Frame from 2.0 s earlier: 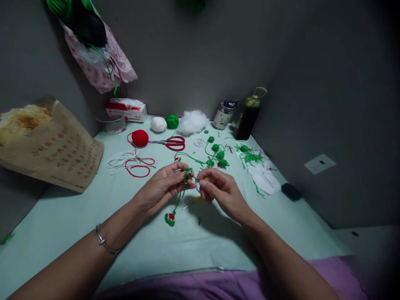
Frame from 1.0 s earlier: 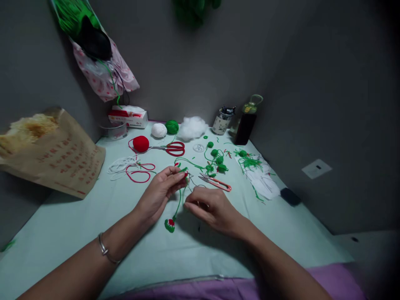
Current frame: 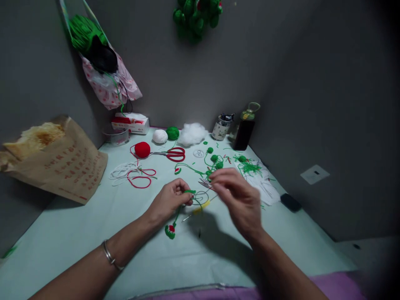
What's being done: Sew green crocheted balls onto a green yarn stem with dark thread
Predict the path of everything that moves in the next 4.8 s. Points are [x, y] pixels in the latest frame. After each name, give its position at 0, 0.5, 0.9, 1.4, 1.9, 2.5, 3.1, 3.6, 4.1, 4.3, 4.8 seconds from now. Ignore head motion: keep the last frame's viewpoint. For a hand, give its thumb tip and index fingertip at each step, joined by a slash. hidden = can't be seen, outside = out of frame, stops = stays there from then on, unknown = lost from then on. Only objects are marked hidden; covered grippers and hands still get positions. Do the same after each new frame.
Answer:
crocheted watermelon slice with green tail: [191, 193] [166, 170] [172, 171] [189, 182] [189, 183] [197, 191] [192, 187] [175, 171] [194, 187] stops
needle with dark thread: [208, 183] [302, 168] [285, 163] [199, 185] [196, 190] [201, 194] [254, 174] [262, 165] [199, 189] [199, 189] [203, 189]
left hand: [196, 193]/[190, 192] [171, 172]/[164, 170] [174, 172]/[170, 169] [192, 183]/[188, 180] [192, 185]/[187, 182] [197, 194]/[195, 191] [192, 187]/[192, 187] [175, 170]/[173, 167] [194, 185]/[193, 183] [187, 177]/[184, 182] [191, 187]/[191, 179]
right hand: [214, 183]/[212, 186] [333, 158]/[337, 171] [298, 159]/[305, 161] [203, 188]/[201, 191] [200, 193]/[198, 197] [201, 185]/[198, 191] [262, 159]/[268, 162] [264, 158]/[268, 161] [196, 186]/[198, 193] [199, 184]/[200, 192] [202, 185]/[202, 191]

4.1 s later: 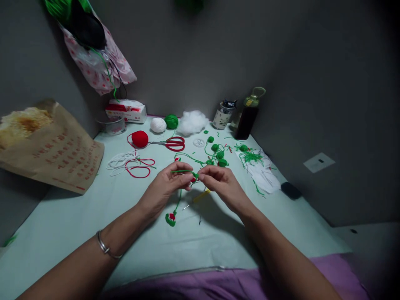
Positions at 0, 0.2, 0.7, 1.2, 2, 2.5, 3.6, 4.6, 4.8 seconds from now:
crocheted watermelon slice with green tail: [194, 176] [193, 176] [196, 175] [190, 170] [191, 174] [196, 179] [199, 181] [168, 162] [184, 167]
needle with dark thread: [199, 178] [200, 178] [203, 178] [202, 171] [199, 176] [203, 179] [204, 179] [308, 158] [249, 154]
left hand: [194, 174]/[193, 172] [187, 166]/[183, 171] [190, 176]/[191, 167] [190, 173]/[188, 175] [191, 177]/[189, 178] [193, 177]/[197, 180] [198, 181]/[197, 184] [169, 164]/[165, 164] [184, 167]/[181, 170]
right hand: [196, 175]/[198, 182] [199, 173]/[201, 181] [203, 173]/[203, 180] [211, 169]/[204, 167] [205, 177]/[202, 181] [205, 179]/[204, 182] [205, 178]/[202, 178] [354, 138]/[332, 151] [260, 153]/[258, 151]

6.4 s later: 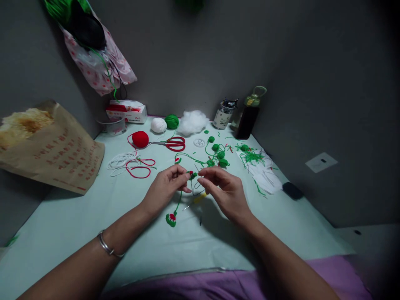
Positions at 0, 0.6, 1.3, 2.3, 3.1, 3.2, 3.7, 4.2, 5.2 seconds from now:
needle with dark thread: [198, 176] [195, 178] [208, 171] [198, 172] [205, 168] [203, 169] [200, 172] [203, 170] [195, 189]
right hand: [199, 179]/[199, 176] [199, 179]/[195, 179] [213, 171]/[211, 173] [207, 178]/[200, 177] [214, 173]/[207, 171] [213, 174]/[206, 173] [210, 177]/[203, 176] [212, 175]/[205, 173] [209, 198]/[210, 202]

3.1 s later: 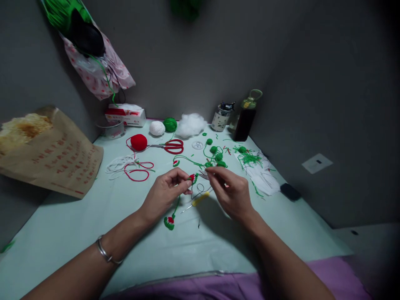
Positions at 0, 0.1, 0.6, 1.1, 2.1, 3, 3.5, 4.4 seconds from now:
crocheted watermelon slice with green tail: [193, 178] [193, 177] [190, 177] [193, 180] [186, 174] [191, 178] [194, 180] [194, 182]
needle with dark thread: [202, 171] [201, 172] [198, 174] [201, 172] [193, 192] [200, 174] [200, 177] [195, 180]
left hand: [194, 181]/[190, 183] [193, 181]/[189, 182] [190, 179]/[189, 179] [194, 182]/[190, 184] [187, 175]/[182, 178] [191, 179]/[188, 182] [192, 183]/[191, 184] [193, 184]/[191, 188]
right hand: [211, 176]/[205, 173] [210, 177]/[204, 175] [207, 179]/[201, 179] [209, 178]/[202, 176] [206, 200]/[207, 204] [211, 178]/[204, 178] [210, 180]/[204, 183] [203, 183]/[193, 178]

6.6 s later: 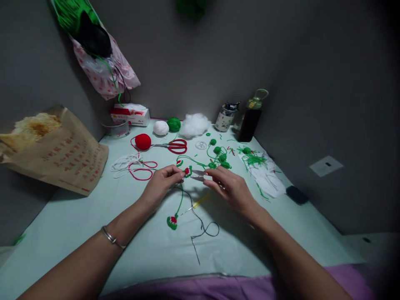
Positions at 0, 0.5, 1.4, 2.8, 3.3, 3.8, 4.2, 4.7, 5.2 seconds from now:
crocheted watermelon slice with green tail: [188, 172] [189, 173] [189, 174] [188, 174] [193, 175] [195, 181] [185, 176] [183, 185] [183, 186]
needle with dark thread: [196, 251] [196, 251] [196, 251] [196, 251] [196, 251] [196, 251] [196, 251] [196, 251] [191, 214]
orange thread snips: [206, 176] [203, 175] [202, 176] [203, 176] [202, 179] [205, 176] [227, 167] [231, 176] [231, 176]
left hand: [187, 173]/[184, 177] [188, 174]/[186, 178] [188, 175]/[187, 179] [189, 173]/[187, 177] [192, 180]/[188, 183] [194, 180]/[192, 182] [187, 177]/[184, 180] [182, 187]/[182, 187] [185, 184]/[185, 188]
right hand: [205, 180]/[204, 174] [202, 180]/[206, 174] [204, 180]/[205, 176] [205, 181]/[202, 177] [202, 184]/[199, 178] [206, 180]/[203, 178] [227, 167]/[228, 163] [197, 250]/[191, 246] [196, 232]/[192, 239]

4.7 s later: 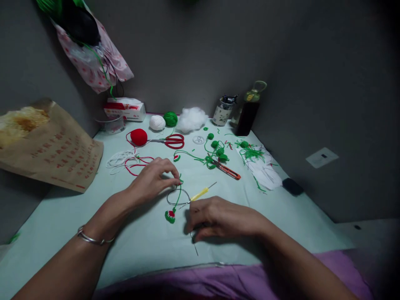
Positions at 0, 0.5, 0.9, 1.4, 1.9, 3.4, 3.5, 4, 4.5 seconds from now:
crocheted watermelon slice with green tail: [177, 157] [177, 157] [177, 157] [177, 157] [177, 157] [181, 176] [186, 178] [193, 178] [186, 173]
needle with dark thread: [194, 245] [188, 208] [215, 171] [235, 156] [251, 152] [196, 175] [193, 179] [197, 181] [192, 182]
left hand: [179, 181]/[179, 181] [181, 179]/[182, 183] [184, 200]/[183, 200] [172, 157]/[172, 154] [175, 154]/[170, 160] [181, 170]/[185, 159] [185, 173]/[189, 161] [194, 180]/[190, 180] [186, 174]/[182, 174]
right hand: [195, 242]/[189, 238] [193, 225]/[189, 232] [216, 163]/[213, 165] [241, 147]/[238, 150] [257, 142]/[254, 145] [197, 178]/[201, 181] [195, 180]/[200, 184] [197, 179]/[203, 183] [197, 184]/[192, 187]

